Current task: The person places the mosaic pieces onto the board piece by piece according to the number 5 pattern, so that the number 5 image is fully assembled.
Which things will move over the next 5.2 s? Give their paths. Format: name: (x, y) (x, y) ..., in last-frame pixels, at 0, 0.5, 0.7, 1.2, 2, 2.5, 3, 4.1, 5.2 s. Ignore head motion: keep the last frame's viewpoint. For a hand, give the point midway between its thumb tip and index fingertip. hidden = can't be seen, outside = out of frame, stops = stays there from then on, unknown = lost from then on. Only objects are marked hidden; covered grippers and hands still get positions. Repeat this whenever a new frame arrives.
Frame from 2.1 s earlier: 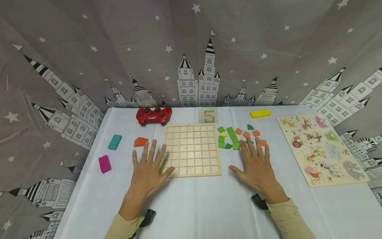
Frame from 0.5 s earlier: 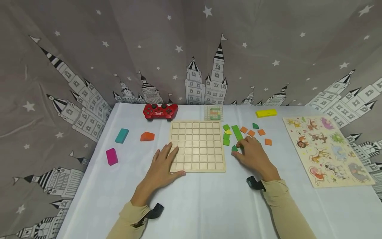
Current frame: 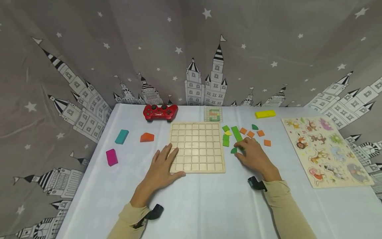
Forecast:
dark green quarter-circle tile: (234, 151) (231, 149) (224, 144) (194, 134) (190, 133) stops
orange square tile: (267, 143) (267, 143) (267, 143) (267, 143) (267, 143) (267, 143) (267, 143) (268, 142) (203, 136)
right hand: (227, 151) (224, 149) (215, 145) (186, 134) (182, 132) (182, 132) (192, 131) (261, 142) (196, 136)

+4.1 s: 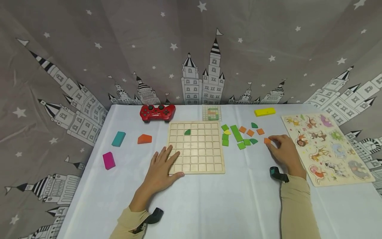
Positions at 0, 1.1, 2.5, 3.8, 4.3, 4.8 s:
orange square tile: (267, 141) (201, 137) (187, 138) stops
orange square tile: (260, 131) (260, 131) (260, 131) (260, 132) (262, 132) (247, 130)
right hand: (261, 141) (195, 137) (178, 135) (254, 131) (256, 133) (239, 131)

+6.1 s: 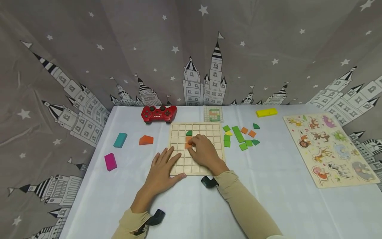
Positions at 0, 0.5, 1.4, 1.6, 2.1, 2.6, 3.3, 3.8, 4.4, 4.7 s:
orange square tile: (252, 134) (252, 134) (252, 134) (252, 134) (253, 134) (254, 133) (248, 130) (214, 135) (197, 145) (196, 146)
right hand: (181, 146) (183, 146) (237, 133) (245, 134) (248, 134) (249, 133) (242, 131) (208, 135) (190, 145) (190, 146)

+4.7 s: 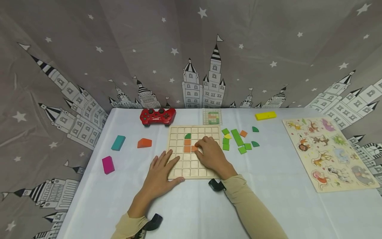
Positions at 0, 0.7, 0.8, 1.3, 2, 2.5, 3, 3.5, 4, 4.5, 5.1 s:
orange square tile: (244, 133) (244, 133) (244, 133) (244, 133) (244, 133) (244, 133) (245, 133) (232, 136) (208, 146) (202, 149) (201, 149)
right hand: (188, 148) (189, 147) (192, 145) (227, 133) (238, 133) (239, 134) (239, 134) (226, 136) (202, 145) (196, 147) (195, 148)

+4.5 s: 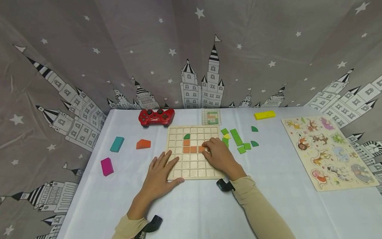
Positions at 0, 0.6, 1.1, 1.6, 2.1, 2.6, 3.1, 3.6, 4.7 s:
light green square tile: (247, 146) (247, 146) (247, 146) (247, 146) (247, 146) (247, 147) (248, 145) (234, 138) (194, 136)
right hand: (195, 148) (194, 149) (193, 149) (211, 141) (240, 140) (240, 147) (241, 146) (226, 139) (186, 136)

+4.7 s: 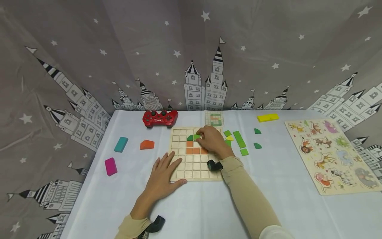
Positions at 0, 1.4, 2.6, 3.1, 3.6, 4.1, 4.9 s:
light green square tile: (244, 152) hidden (245, 151) (247, 151) (233, 144) (212, 139) (204, 138)
right hand: (189, 137) (223, 145) (239, 152) (239, 152) (225, 145) (204, 139) (196, 137)

